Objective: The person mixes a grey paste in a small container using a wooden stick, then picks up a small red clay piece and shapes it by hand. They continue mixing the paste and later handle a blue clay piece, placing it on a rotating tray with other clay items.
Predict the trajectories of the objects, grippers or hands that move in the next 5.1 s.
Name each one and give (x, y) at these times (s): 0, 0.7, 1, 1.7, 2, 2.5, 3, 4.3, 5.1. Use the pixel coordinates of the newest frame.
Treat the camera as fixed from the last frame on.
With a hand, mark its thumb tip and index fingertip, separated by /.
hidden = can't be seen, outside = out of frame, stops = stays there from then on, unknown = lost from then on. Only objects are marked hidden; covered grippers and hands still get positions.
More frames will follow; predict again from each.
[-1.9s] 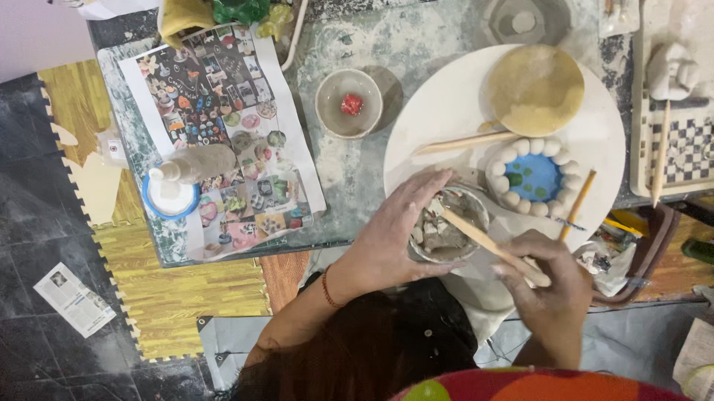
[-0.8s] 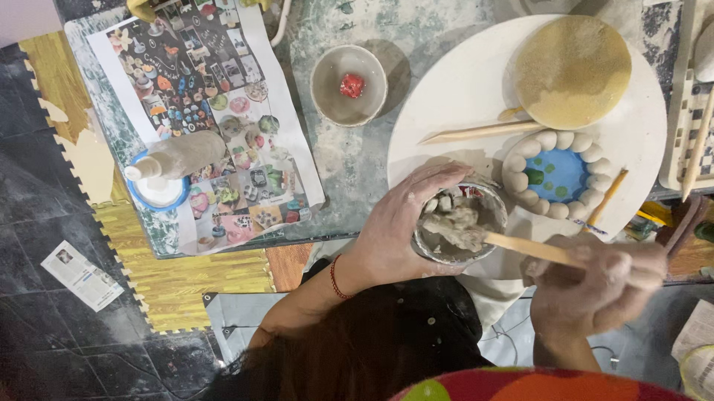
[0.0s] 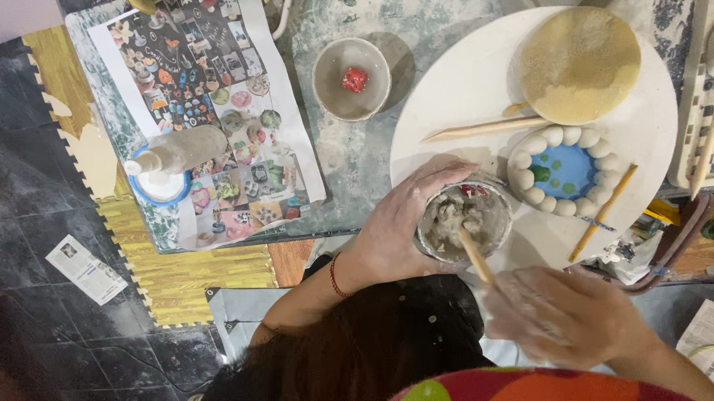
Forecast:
flat wooden stirring stick: (485, 273) (527, 239) (516, 260) (526, 248) (514, 264) (494, 261) (520, 256) (530, 232) (589, 266)
left hand: (468, 269)/(466, 169) (465, 268)/(468, 166) (468, 265)/(465, 164) (470, 268)/(470, 168) (469, 268)/(470, 167) (468, 268)/(466, 166) (467, 269)/(462, 169) (467, 265)/(459, 165) (474, 255)/(460, 157)
right hand: (486, 324)/(489, 299) (548, 252)/(550, 246) (549, 279)/(510, 257) (555, 275)/(566, 258) (533, 288)/(533, 265) (500, 293)/(497, 279) (576, 303)/(567, 282) (576, 236)/(550, 241) (661, 259)/(620, 254)

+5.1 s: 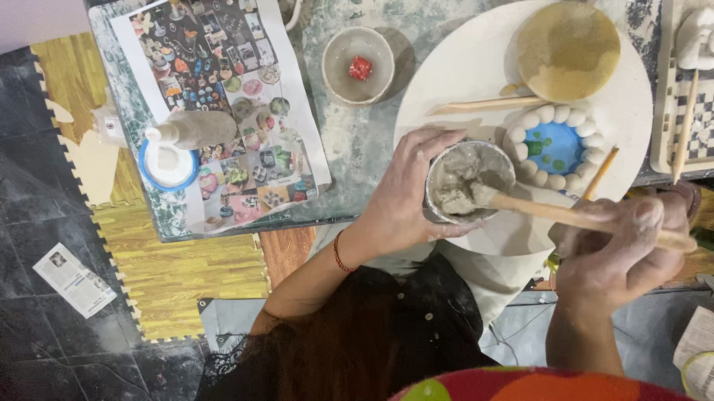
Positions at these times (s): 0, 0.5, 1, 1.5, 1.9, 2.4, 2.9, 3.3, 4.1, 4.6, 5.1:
flat wooden stirring stick: (580, 218) (549, 188) (537, 168) (537, 168) (537, 168) (537, 168) (537, 168) (537, 168) (534, 178) (573, 212) (555, 206)
small red clay piece: (360, 69) (360, 69) (360, 69) (356, 65) (356, 67) (350, 60) (351, 69) (352, 66) (351, 61) (444, 159) (468, 198)
left hand: (475, 227)/(460, 131) (447, 243)/(465, 130) (343, 67)/(335, 70) (358, 63)/(343, 60) (349, 68)/(342, 64) (341, 70)/(338, 50) (321, 63)/(339, 54) (349, 72)/(332, 66) (354, 69)/(332, 51) (439, 189)/(446, 142) (453, 219)/(468, 177)
right hand: (642, 209)/(606, 214) (585, 163)/(561, 180) (621, 166)/(615, 156) (599, 193)/(632, 172) (590, 199)/(640, 180) (582, 204)/(647, 190) (571, 194)/(644, 183) (566, 199)/(628, 190) (523, 173)/(528, 168) (568, 198)/(577, 201) (568, 205)/(608, 190)

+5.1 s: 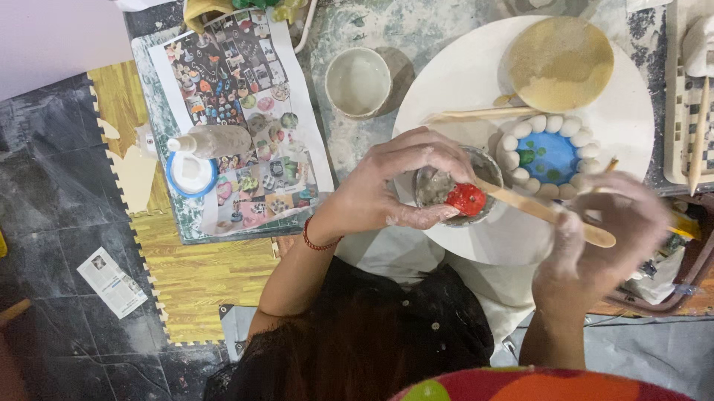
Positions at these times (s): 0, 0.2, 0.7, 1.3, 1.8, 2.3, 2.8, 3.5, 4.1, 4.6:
small red clay piece: (466, 199) (473, 199) (481, 212) (481, 217) (481, 216) (485, 219) (491, 221) (490, 219) (489, 210) (497, 209)
left hand: (453, 220)/(465, 179) (457, 225)/(465, 177) (464, 232)/(479, 190) (458, 237)/(480, 198) (459, 235)/(480, 199) (463, 236)/(482, 198) (469, 237)/(485, 199) (473, 235)/(495, 201) (470, 228)/(481, 188) (486, 235)/(494, 192)
right hand: (571, 208)/(612, 194) (576, 236)/(601, 227) (485, 247)/(515, 233) (488, 240)/(514, 226) (488, 236)/(513, 221) (494, 239)/(517, 233) (499, 244)/(518, 245) (498, 239)/(520, 234) (500, 235)/(523, 234) (512, 234)/(527, 228)

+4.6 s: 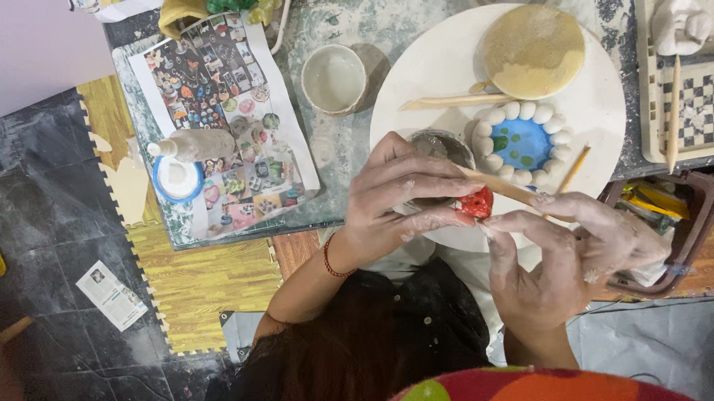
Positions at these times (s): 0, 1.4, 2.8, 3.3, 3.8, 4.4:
small red clay piece: (475, 203) (597, 324) (676, 286) (648, 276) (639, 274) (656, 275)
left hand: (465, 228)/(467, 185) (567, 334)/(603, 297) (634, 277)/(642, 266) (617, 266)/(622, 258) (621, 263)/(624, 262) (648, 281)/(670, 253)
right hand: (493, 226)/(507, 220) (651, 332)/(671, 333) (712, 309)/outside (679, 296)/(692, 295) (658, 288)/(675, 292) (657, 289)/(666, 285)

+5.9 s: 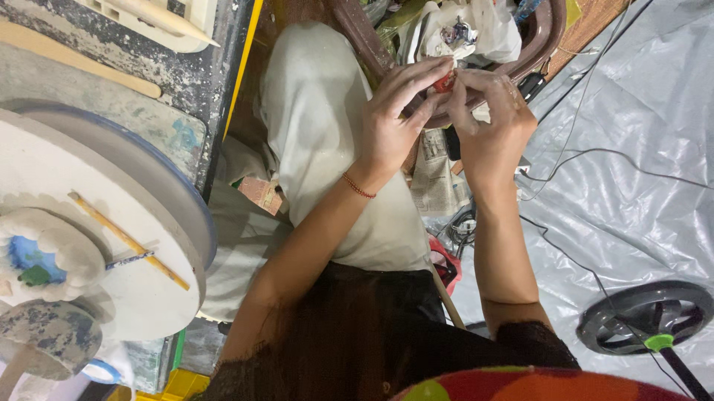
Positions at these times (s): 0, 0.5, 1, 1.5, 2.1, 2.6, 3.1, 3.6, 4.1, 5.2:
small cup of grey paste: (47, 339) (47, 339) (47, 339) (47, 339) (47, 339) (47, 339) (47, 339) (72, 342) (71, 342) (68, 337)
flat wooden stirring stick: (14, 371) (14, 371) (14, 371) (14, 371) (14, 371) (14, 371) (55, 348) (94, 326) (93, 348) (87, 367)
small red clay piece: (444, 82) (442, 81) (444, 77) (441, 74) (418, 79) outside outside outside stops
left hand: (439, 95)/(444, 62) (439, 94)/(446, 61) (445, 100)/(447, 52) (441, 90)/(442, 56) (402, 104)/(406, 70) outside outside outside outside outside
right hand: (459, 86)/(466, 78) (451, 85)/(460, 81) (461, 89)/(470, 82) (458, 83)/(462, 62) (435, 85)/(435, 64) outside outside outside outside outside

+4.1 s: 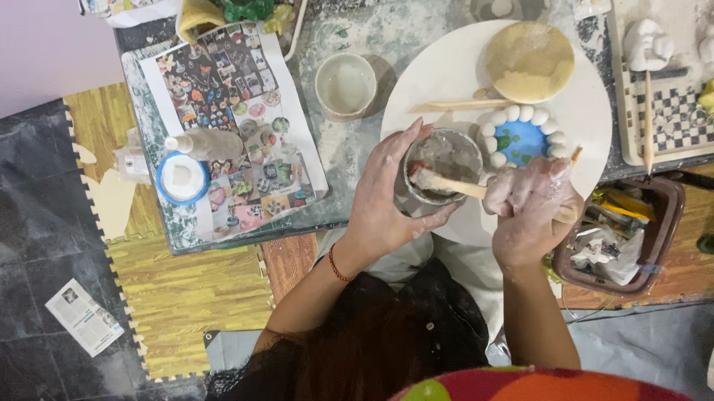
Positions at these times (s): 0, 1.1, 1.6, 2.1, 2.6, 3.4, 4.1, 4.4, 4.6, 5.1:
small cup of grey paste: (440, 168) (448, 166) (451, 170) (445, 169) (450, 169) (448, 169) (450, 171) (451, 174) (451, 173) (453, 180)
flat wooden stirring stick: (474, 190) (437, 194) (491, 200) (494, 185) (483, 186) (482, 184) (482, 181) (498, 191) (466, 204) (499, 205)
left hand: (451, 209)/(417, 120) (458, 220)/(421, 141) (462, 212)/(435, 141) (458, 211)/(429, 138) (465, 210)/(436, 137) (464, 212)/(435, 136) (463, 217)/(432, 138) (467, 218)/(434, 139) (467, 220)/(436, 137) (467, 227)/(435, 144)
right hand: (556, 176)/(525, 191) (480, 204)/(452, 214) (573, 217)/(527, 228) (535, 200)/(516, 210) (564, 134)/(539, 179) (576, 203)/(535, 205) (558, 192)/(530, 210) (570, 194)/(579, 186) (527, 223)/(522, 219) (549, 210)/(585, 197)

